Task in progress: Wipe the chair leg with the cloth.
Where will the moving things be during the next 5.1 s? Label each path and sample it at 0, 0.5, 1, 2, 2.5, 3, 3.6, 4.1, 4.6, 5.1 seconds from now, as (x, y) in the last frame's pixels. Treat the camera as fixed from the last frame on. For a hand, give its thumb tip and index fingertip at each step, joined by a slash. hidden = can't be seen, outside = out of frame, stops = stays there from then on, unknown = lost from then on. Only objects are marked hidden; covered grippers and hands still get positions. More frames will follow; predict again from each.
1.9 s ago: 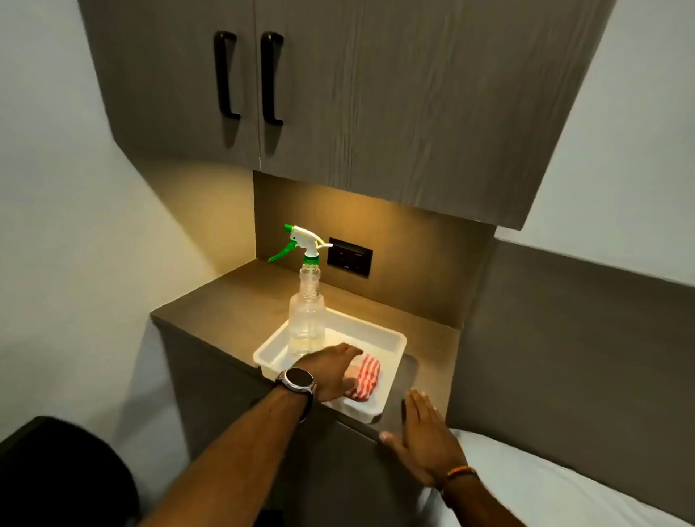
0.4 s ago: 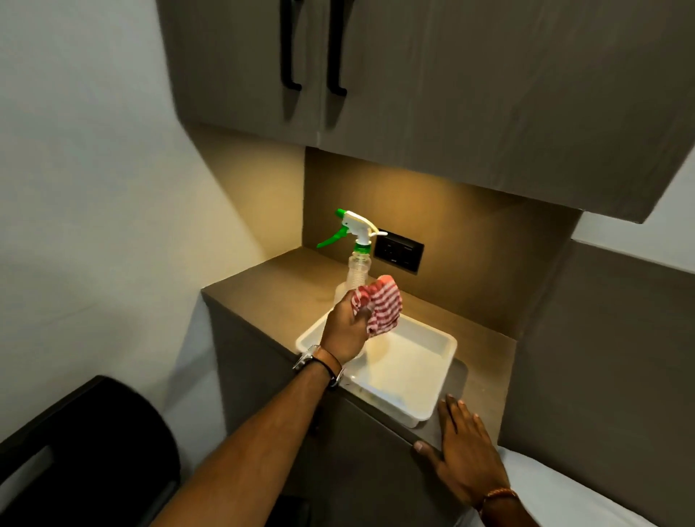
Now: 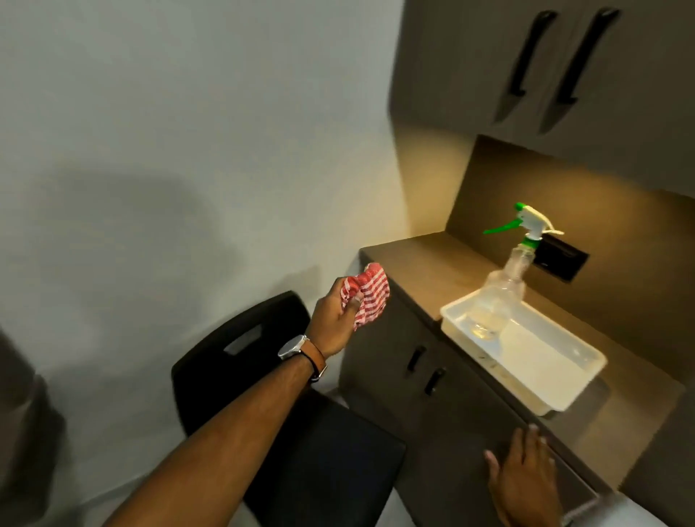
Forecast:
red and white striped cloth: (367, 293) (182, 458) outside (204, 494) (203, 490) (201, 487) (201, 490) outside outside outside
left hand: (359, 292)/(359, 283) (170, 473)/(173, 449) outside (204, 489)/(207, 478) unknown
right hand: (485, 450)/(516, 434) (250, 525)/(238, 491) outside unknown

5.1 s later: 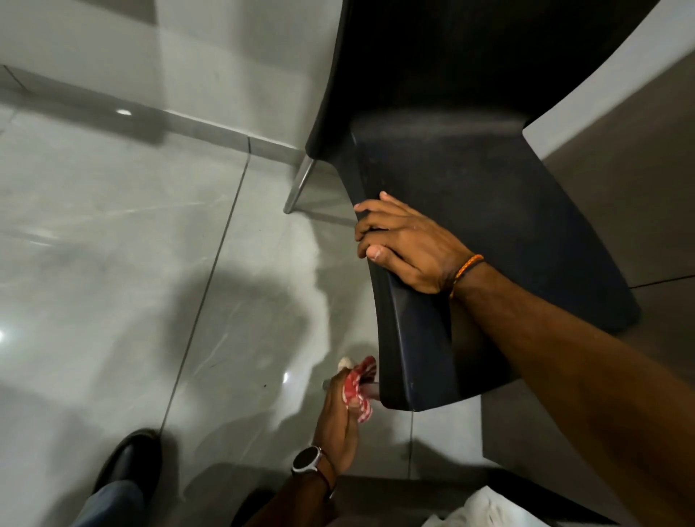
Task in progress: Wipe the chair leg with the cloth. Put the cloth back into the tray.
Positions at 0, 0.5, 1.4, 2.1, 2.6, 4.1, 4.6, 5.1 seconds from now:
red and white striped cloth: (357, 388) (354, 384) (364, 389) (337, 367) (365, 116) hidden hidden hidden
left hand: (355, 386)/(363, 358) (354, 380)/(361, 356) (365, 381)/(376, 367) (339, 349)/(353, 356) (409, 73)/(425, 120) unknown
right hand: (368, 243)/(364, 251) (368, 243)/(365, 253) (367, 243)/(365, 253) (366, 248)/(365, 255) (441, 194)/(431, 154) unknown

